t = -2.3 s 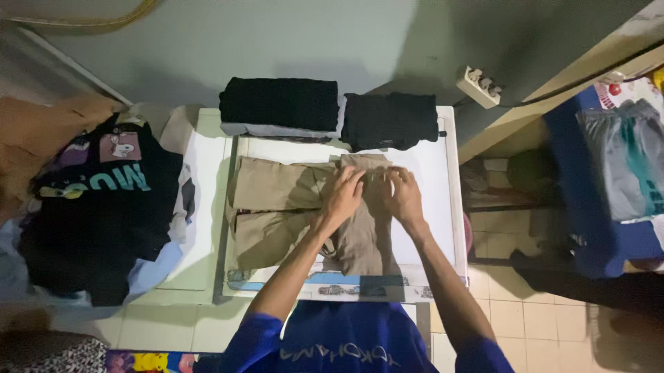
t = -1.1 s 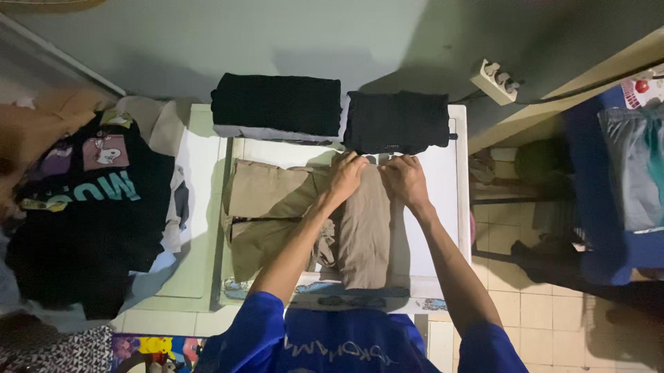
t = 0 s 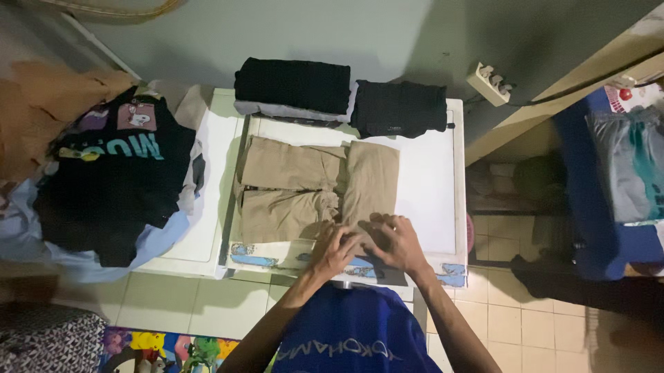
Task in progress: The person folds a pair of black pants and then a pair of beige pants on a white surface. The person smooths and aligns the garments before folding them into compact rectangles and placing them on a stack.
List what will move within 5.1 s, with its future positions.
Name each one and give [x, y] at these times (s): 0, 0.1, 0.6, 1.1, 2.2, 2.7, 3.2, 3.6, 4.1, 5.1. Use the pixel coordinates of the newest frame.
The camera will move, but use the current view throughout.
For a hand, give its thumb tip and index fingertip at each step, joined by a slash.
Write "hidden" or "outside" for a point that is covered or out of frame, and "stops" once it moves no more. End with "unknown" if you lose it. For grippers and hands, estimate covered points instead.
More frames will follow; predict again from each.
beige pants: [320, 193] [320, 195] [320, 196] [322, 196] [330, 219] [332, 225] [346, 231] [361, 221] [367, 206] [369, 208]
left hand: [356, 250]/[361, 234] [353, 251]/[357, 239] [359, 258]/[353, 244] [359, 213]/[328, 185] [356, 258]/[322, 218] [353, 268]/[328, 226] [350, 276]/[342, 226] [348, 260]/[359, 214] [349, 241]/[365, 197] [350, 281]/[358, 251]
right hand: [367, 246]/[367, 221] [366, 259]/[365, 230] [375, 259]/[374, 247] [355, 192]/[355, 165] [355, 242]/[336, 200] [355, 251]/[339, 212] [355, 257]/[359, 217] [358, 247]/[375, 211] [362, 227]/[382, 195] [360, 264]/[362, 239]

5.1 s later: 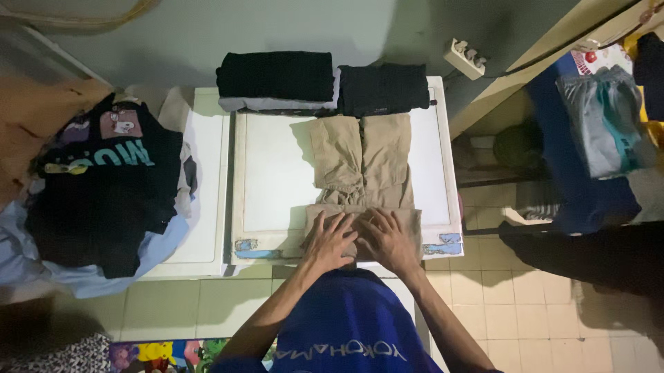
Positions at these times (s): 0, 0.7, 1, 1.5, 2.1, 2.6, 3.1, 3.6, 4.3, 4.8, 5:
beige pants: [363, 188] [357, 187] [357, 183] [363, 171] [361, 169] [361, 168] [362, 172] [360, 170] [363, 172] [359, 176] [356, 180]
left hand: [352, 261]/[356, 231] [322, 253]/[331, 230] [318, 244]/[317, 225] [318, 191]/[310, 182] [317, 178]/[306, 164] [351, 186]/[345, 163] [335, 187]/[322, 166] [312, 198]/[311, 199] [312, 199]/[309, 200] [310, 207]/[305, 204] [312, 208]/[307, 208]
right hand: [361, 242]/[360, 218] [395, 247]/[390, 238] [408, 251]/[409, 235] [420, 203]/[423, 201] [408, 185]/[421, 181] [370, 185]/[380, 166] [400, 188]/[417, 171] [414, 184]/[420, 188] [412, 197]/[417, 199] [410, 205]/[421, 201] [403, 205]/[421, 189]

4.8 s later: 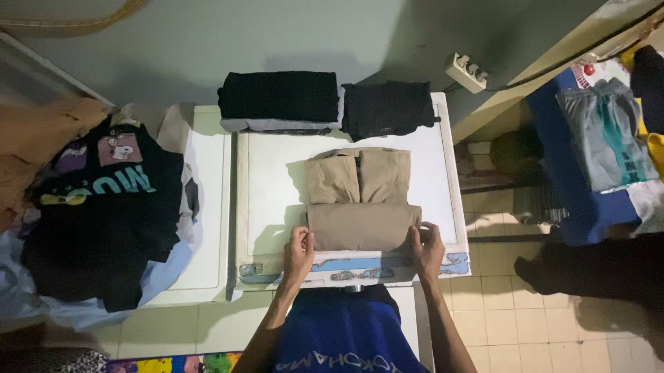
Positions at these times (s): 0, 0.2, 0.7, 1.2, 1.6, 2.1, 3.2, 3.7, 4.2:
left hand: [313, 234]/[307, 231] [315, 235]/[309, 235] [310, 236]/[303, 234] [341, 172]/[342, 161] [347, 156]/[344, 157] [347, 158]/[349, 149] [313, 243]/[303, 237] [309, 231]/[306, 232] [312, 242]/[306, 238]
right hand: [413, 229]/[423, 223] [406, 230]/[423, 213] [389, 227]/[401, 210] [363, 179]/[368, 161] [360, 181]/[365, 167] [357, 180]/[360, 158] [404, 232]/[417, 225] [410, 227]/[413, 228] [411, 240]/[417, 239]

